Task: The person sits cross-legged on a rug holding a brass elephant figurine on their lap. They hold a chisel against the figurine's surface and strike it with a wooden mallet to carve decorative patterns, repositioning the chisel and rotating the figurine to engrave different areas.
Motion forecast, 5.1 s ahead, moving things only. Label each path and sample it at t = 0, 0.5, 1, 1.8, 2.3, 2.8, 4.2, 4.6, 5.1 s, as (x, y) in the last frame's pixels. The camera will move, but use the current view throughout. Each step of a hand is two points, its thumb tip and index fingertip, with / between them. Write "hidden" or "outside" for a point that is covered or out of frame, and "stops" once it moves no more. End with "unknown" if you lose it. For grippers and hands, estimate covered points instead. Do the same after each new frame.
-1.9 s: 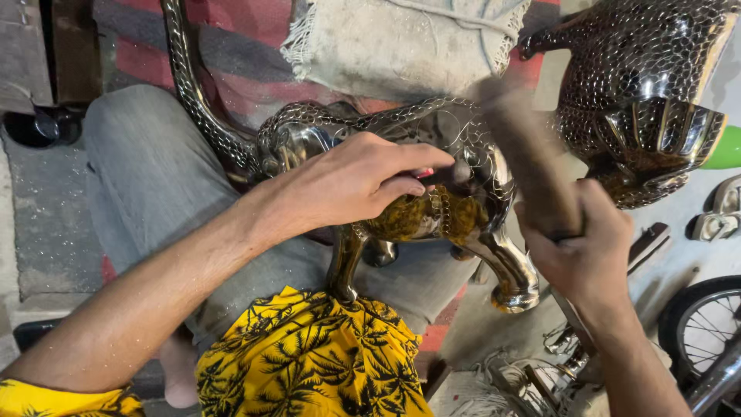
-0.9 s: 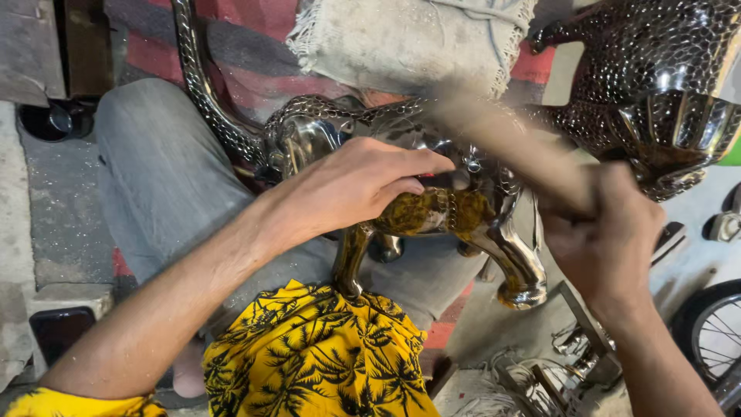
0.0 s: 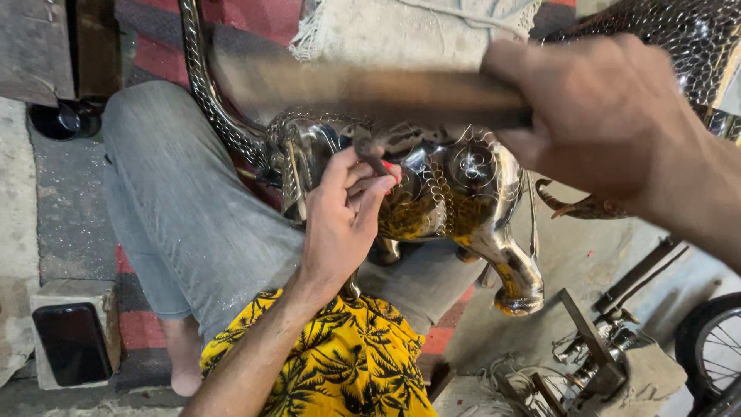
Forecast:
wooden mallet stick: (388, 95) (390, 107) (380, 51) (439, 123) (565, 169) (616, 278) (672, 318) (658, 349) (603, 216)
metal chisel with red band: (376, 162) (375, 163) (375, 163) (408, 167) (449, 190) (461, 220) (483, 240) (486, 242) (468, 204)
left hand: (386, 183)/(378, 152) (386, 180)/(373, 155) (392, 181)/(376, 153) (411, 185)/(412, 159) (428, 206)/(454, 174) (421, 196)/(473, 209) (436, 209)/(495, 247) (442, 209)/(495, 238) (411, 178)/(483, 187)
right hand: (499, 122)/(512, 85) (500, 122)/(500, 88) (495, 136)/(494, 75) (545, 169)/(545, 130) (549, 212)/(574, 199) (543, 232)/(564, 242) (573, 283)/(610, 289) (564, 292)/(581, 298) (560, 253)/(580, 241)

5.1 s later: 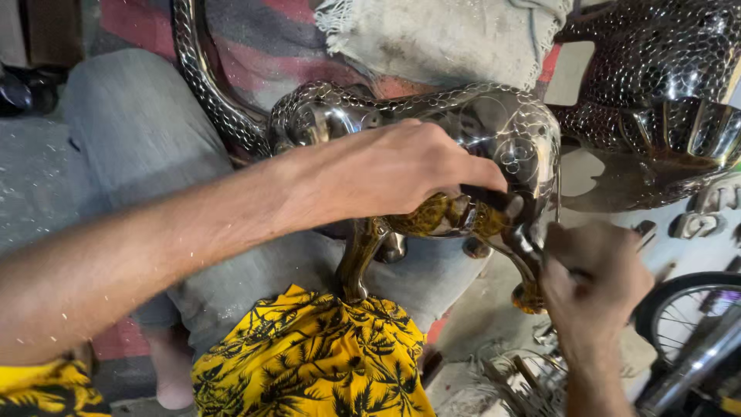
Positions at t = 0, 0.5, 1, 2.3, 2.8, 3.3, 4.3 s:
wooden mallet stick: (608, 208) (508, 151) (475, 108) (453, 40) (683, 175) (664, 271) (691, 87)
metal chisel with red band: (489, 197) (458, 171) (427, 145) (426, 141) (479, 185) (481, 213) (418, 122)
left hand: (427, 169)/(505, 180) (439, 172)/(466, 141) (425, 155)/(434, 123) (430, 162)/(432, 122) (440, 183)/(496, 170) (436, 186)/(501, 203) (430, 154)/(418, 113)
right hand: (564, 244)/(585, 233) (566, 203)/(585, 185) (586, 153)/(590, 137) (540, 124)/(560, 72) (585, 225)/(599, 221) (555, 243)/(580, 238) (592, 170)/(596, 173)

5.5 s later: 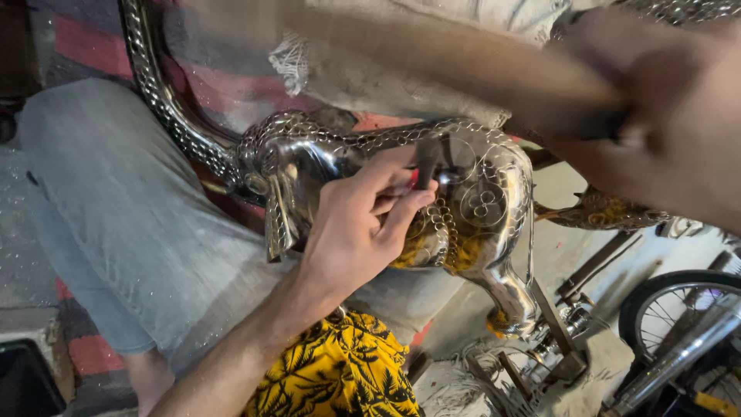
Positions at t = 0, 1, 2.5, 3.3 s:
wooden mallet stick: (457, 67) (570, 155) (650, 302) (609, 246)
metal chisel with red band: (425, 164) (460, 193) (475, 242) (494, 230)
left hand: (424, 192)/(425, 155) (439, 219)/(467, 178) (441, 240)/(496, 236) (449, 227)/(508, 221)
right hand: (546, 149)/(548, 103) (570, 200)/(589, 201) (539, 264)/(554, 267) (508, 284)/(537, 281)

